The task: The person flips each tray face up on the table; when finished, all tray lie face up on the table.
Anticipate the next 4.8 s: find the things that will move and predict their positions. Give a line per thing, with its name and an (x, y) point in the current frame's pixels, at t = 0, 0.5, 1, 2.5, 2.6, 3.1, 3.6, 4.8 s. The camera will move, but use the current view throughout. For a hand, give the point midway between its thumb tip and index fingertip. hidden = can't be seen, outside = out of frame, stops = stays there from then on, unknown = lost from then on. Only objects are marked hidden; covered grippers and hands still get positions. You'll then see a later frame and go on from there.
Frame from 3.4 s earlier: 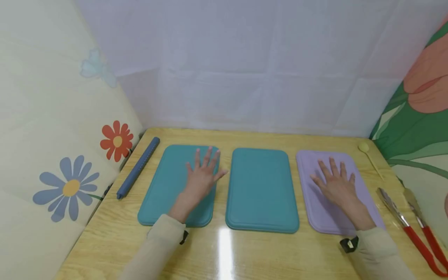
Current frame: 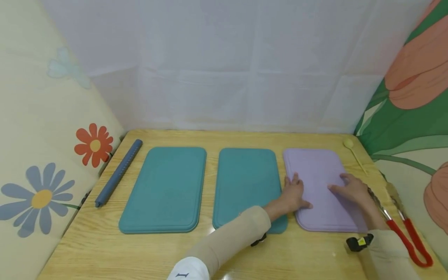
purple plastic tray: (319, 187) (320, 187) (324, 187) (328, 182) (329, 182) (329, 174) (326, 168) (316, 161)
left hand: (290, 192) (291, 193) (292, 192) (302, 212) (303, 211) (310, 209) (319, 202) (327, 187)
right hand: (320, 180) (329, 176) (334, 177) unknown

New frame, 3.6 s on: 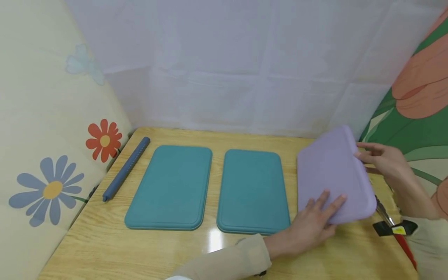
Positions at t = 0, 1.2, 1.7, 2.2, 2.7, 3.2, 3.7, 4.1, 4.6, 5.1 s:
purple plastic tray: (333, 175) (323, 167) (320, 160) (311, 165) (320, 183) (332, 195) stops
left hand: (324, 209) (332, 195) (321, 184) (305, 167) (292, 157) (293, 177) (288, 193) (288, 197) stops

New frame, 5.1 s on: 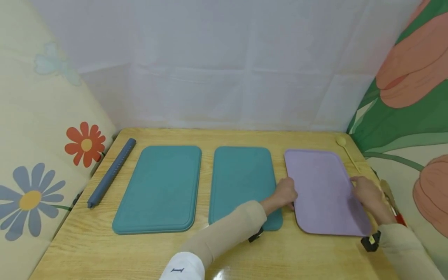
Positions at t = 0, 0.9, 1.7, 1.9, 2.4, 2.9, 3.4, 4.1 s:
left hand: (277, 193) (232, 171) (213, 184) (212, 183) stops
right hand: (338, 183) (285, 175) (251, 179) (249, 180) (248, 178) (249, 176) (257, 171) (262, 163)

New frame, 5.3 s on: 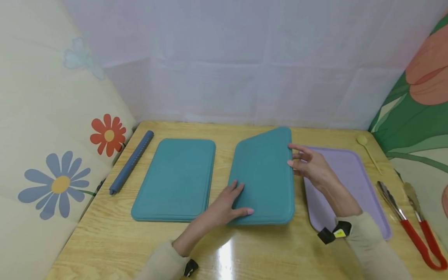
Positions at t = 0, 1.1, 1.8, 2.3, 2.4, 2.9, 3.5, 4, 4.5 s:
teal plastic tray: (262, 177) (263, 172) (264, 170) (264, 168) (265, 168) (263, 164) (256, 164) (249, 168) (252, 176)
left hand: (233, 195) (243, 206) (251, 204) (252, 205) (252, 205) (248, 199) (236, 188) (227, 182) (216, 163)
right hand: (273, 153) (269, 147) (267, 142) (267, 141) (267, 141) (267, 143) (248, 172) (250, 178) (258, 180)

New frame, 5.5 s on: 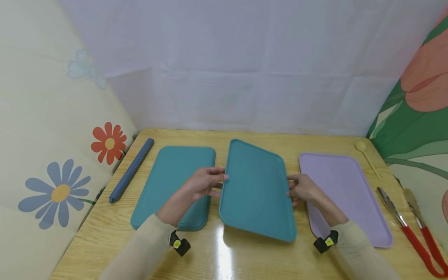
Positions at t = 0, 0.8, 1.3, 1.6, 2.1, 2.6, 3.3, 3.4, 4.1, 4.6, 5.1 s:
left hand: (213, 173) (214, 184) (214, 184) (213, 184) (203, 175) (164, 174) (152, 179) (151, 179) unknown
right hand: (272, 185) (276, 179) (276, 179) (276, 180) (272, 171) (234, 171) (194, 174) (192, 175) (187, 178) (185, 177) (186, 170)

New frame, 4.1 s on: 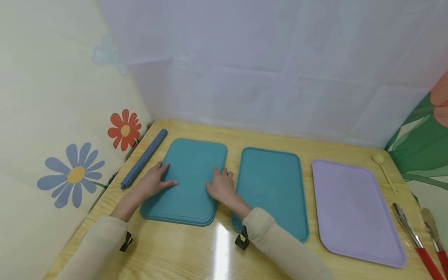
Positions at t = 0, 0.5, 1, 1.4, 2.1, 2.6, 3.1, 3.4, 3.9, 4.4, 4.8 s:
teal plastic tray: (188, 180) (188, 180) (188, 180) (188, 180) (187, 177) (189, 176) (192, 175) (194, 174) (197, 172) (199, 169) (199, 168)
right hand: (197, 173) (196, 171) (198, 165) (201, 165) (205, 162) (203, 161) (205, 157) (206, 155) (206, 151) (205, 146) (207, 142)

